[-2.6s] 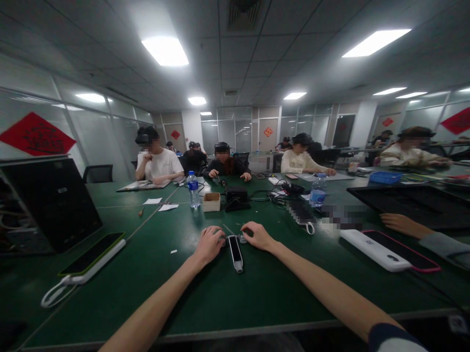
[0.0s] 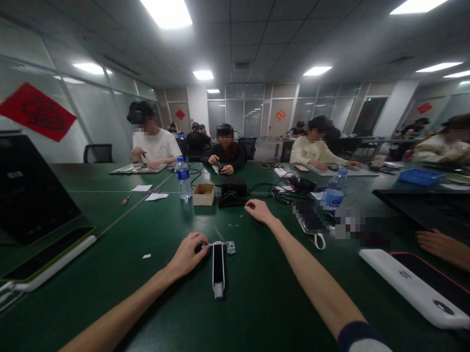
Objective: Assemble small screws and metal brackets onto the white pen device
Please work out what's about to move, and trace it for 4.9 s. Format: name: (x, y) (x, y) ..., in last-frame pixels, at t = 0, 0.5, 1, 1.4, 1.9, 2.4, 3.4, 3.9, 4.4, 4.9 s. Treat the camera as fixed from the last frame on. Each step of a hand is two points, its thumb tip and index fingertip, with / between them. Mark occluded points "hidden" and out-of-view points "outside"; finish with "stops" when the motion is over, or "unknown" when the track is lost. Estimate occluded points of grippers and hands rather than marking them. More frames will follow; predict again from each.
right hand: (248, 207)/(247, 208) (255, 214)/(254, 214) (237, 242)/(233, 240) (231, 247)/(229, 243) (230, 243)/(228, 244) (230, 241)/(229, 244) (233, 244)/(230, 244) (232, 246)/(230, 244) stops

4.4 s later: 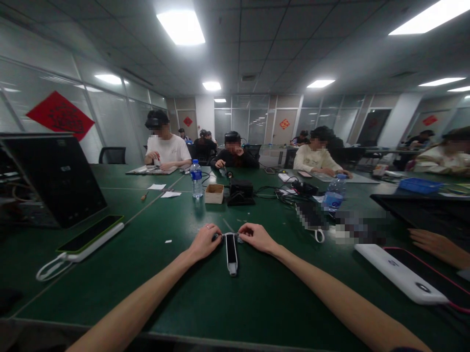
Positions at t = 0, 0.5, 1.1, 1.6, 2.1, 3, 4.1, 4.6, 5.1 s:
right hand: (240, 235)/(239, 234) (239, 234)/(237, 235) (239, 233)/(237, 235) (240, 236)/(238, 236) (240, 234)/(238, 236) (240, 233)/(238, 236) (240, 233)/(237, 235) (242, 235)/(237, 236) (249, 214)/(248, 213)

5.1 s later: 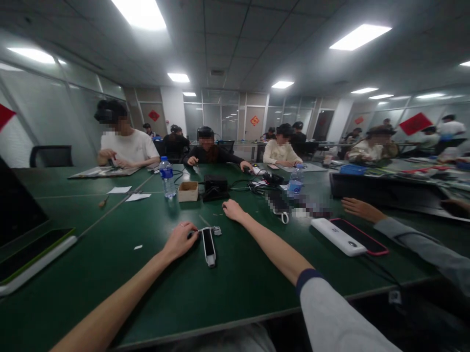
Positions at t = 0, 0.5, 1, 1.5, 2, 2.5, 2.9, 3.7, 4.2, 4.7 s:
left hand: (197, 232)/(197, 233) (196, 228)/(195, 224) (193, 226)/(194, 225) (192, 233)/(196, 233) stops
right hand: (224, 208)/(223, 208) (202, 216)/(201, 220) (198, 220)/(197, 225) (214, 226)/(213, 229) (214, 230)/(213, 231) stops

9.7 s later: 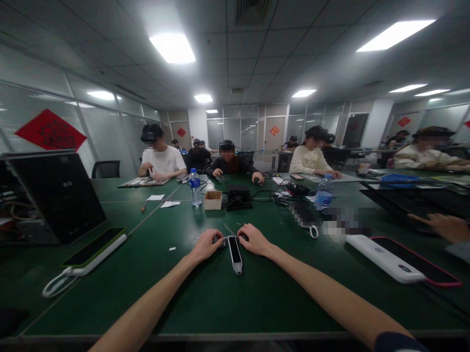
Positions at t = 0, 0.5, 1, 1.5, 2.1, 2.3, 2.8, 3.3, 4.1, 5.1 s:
white pen device with metal brackets: (235, 254) (235, 254) (235, 254) (235, 254) (235, 254) (235, 254) (235, 254) (235, 254) (237, 254) (272, 205)
right hand: (240, 238)/(238, 238) (240, 237)/(237, 238) (240, 237)/(238, 238) (244, 237)/(241, 235) (244, 235)/(241, 237) (245, 234)/(241, 236) (244, 236)/(241, 238) (245, 234)/(240, 233) (230, 255)/(231, 249) (269, 205)/(267, 202)

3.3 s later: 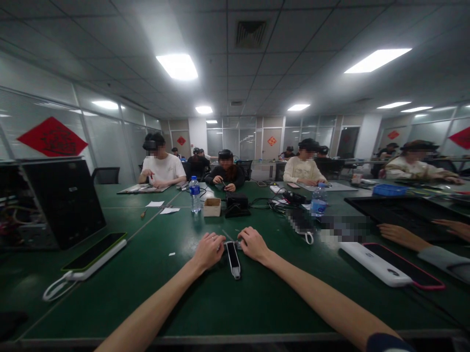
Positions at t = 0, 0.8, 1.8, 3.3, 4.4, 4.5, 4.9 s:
white pen device with metal brackets: (233, 259) (236, 259) (270, 212) (272, 214) stops
right hand: (243, 240)/(239, 239) (229, 260)/(230, 255) (267, 213)/(265, 209) (269, 216)/(266, 210) (269, 216)/(267, 210) (269, 216)/(268, 209) (268, 217)/(277, 213)

